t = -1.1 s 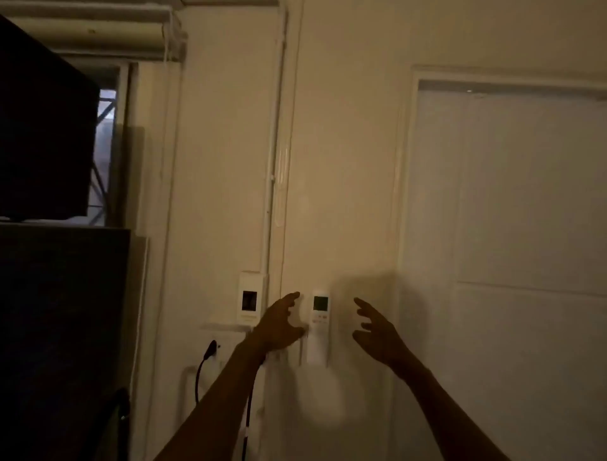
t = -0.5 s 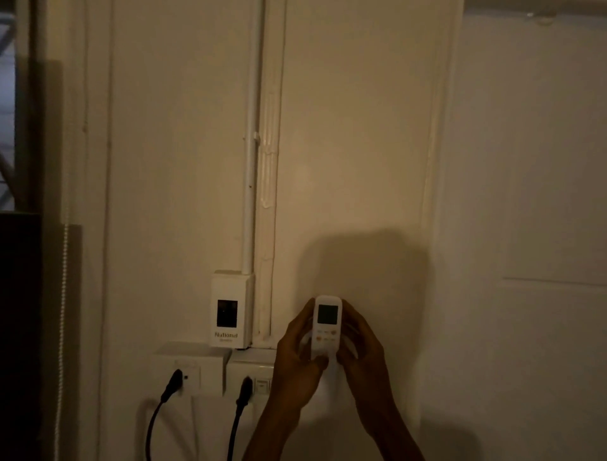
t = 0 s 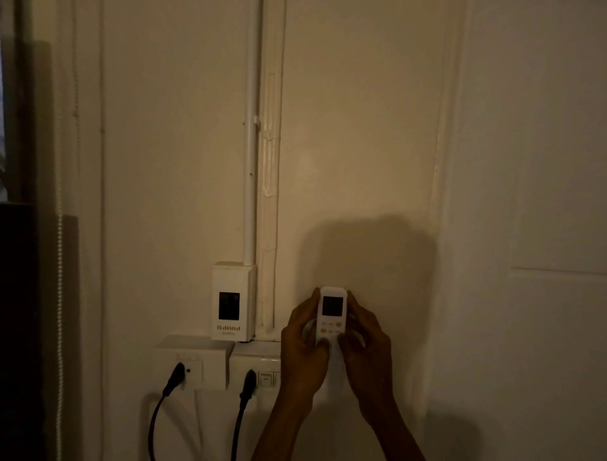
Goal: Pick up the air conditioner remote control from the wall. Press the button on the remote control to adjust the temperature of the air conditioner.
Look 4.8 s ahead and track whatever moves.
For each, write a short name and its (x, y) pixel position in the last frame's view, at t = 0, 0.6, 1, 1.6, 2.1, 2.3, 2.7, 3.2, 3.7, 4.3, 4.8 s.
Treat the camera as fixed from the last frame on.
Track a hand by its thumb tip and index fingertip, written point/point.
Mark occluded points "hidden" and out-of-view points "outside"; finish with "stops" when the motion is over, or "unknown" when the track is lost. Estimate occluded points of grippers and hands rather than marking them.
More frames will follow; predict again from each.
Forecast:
white AUX remote control: (330, 340) (334, 298) (305, 285) outside hidden hidden hidden hidden hidden hidden hidden
left hand: (325, 341)/(319, 297) (323, 296)/(322, 249) (297, 282)/(286, 224) (118, 438)/(53, 233) unknown
right hand: (342, 334)/(347, 303) (344, 285)/(352, 256) (314, 273)/(324, 230) (182, 396)/(221, 247) unknown

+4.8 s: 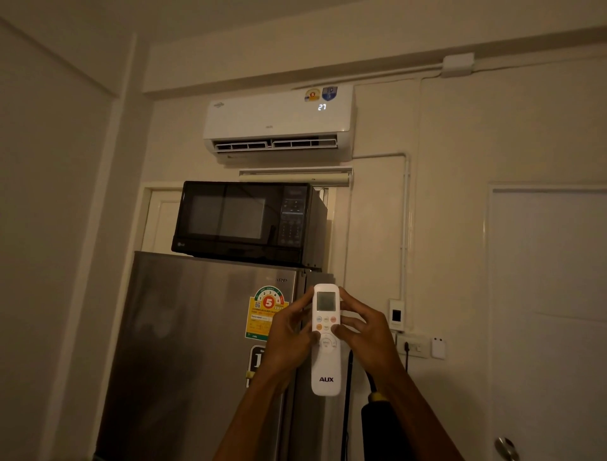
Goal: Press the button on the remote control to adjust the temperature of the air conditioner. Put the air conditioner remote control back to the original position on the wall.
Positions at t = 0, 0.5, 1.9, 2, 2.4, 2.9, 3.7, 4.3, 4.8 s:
white AUX remote control: (326, 338) (334, 340) (339, 333) (341, 331) (345, 327) (362, 320) (420, 306) (441, 308) (440, 317)
left hand: (324, 326)/(315, 289) (329, 331)/(323, 290) (332, 327)/(327, 286) (334, 325)/(329, 285) (338, 322)/(333, 284) (354, 316)/(351, 281) (416, 303)/(411, 276) (438, 306)/(434, 284) (434, 317)/(432, 298)
right hand: (333, 325)/(339, 290) (339, 328)/(347, 292) (338, 330)/(352, 288) (339, 328)/(353, 288) (344, 325)/(355, 287) (361, 318)/(372, 288) (420, 305)/(426, 277) (441, 303)/(447, 287) (440, 314)/(446, 298)

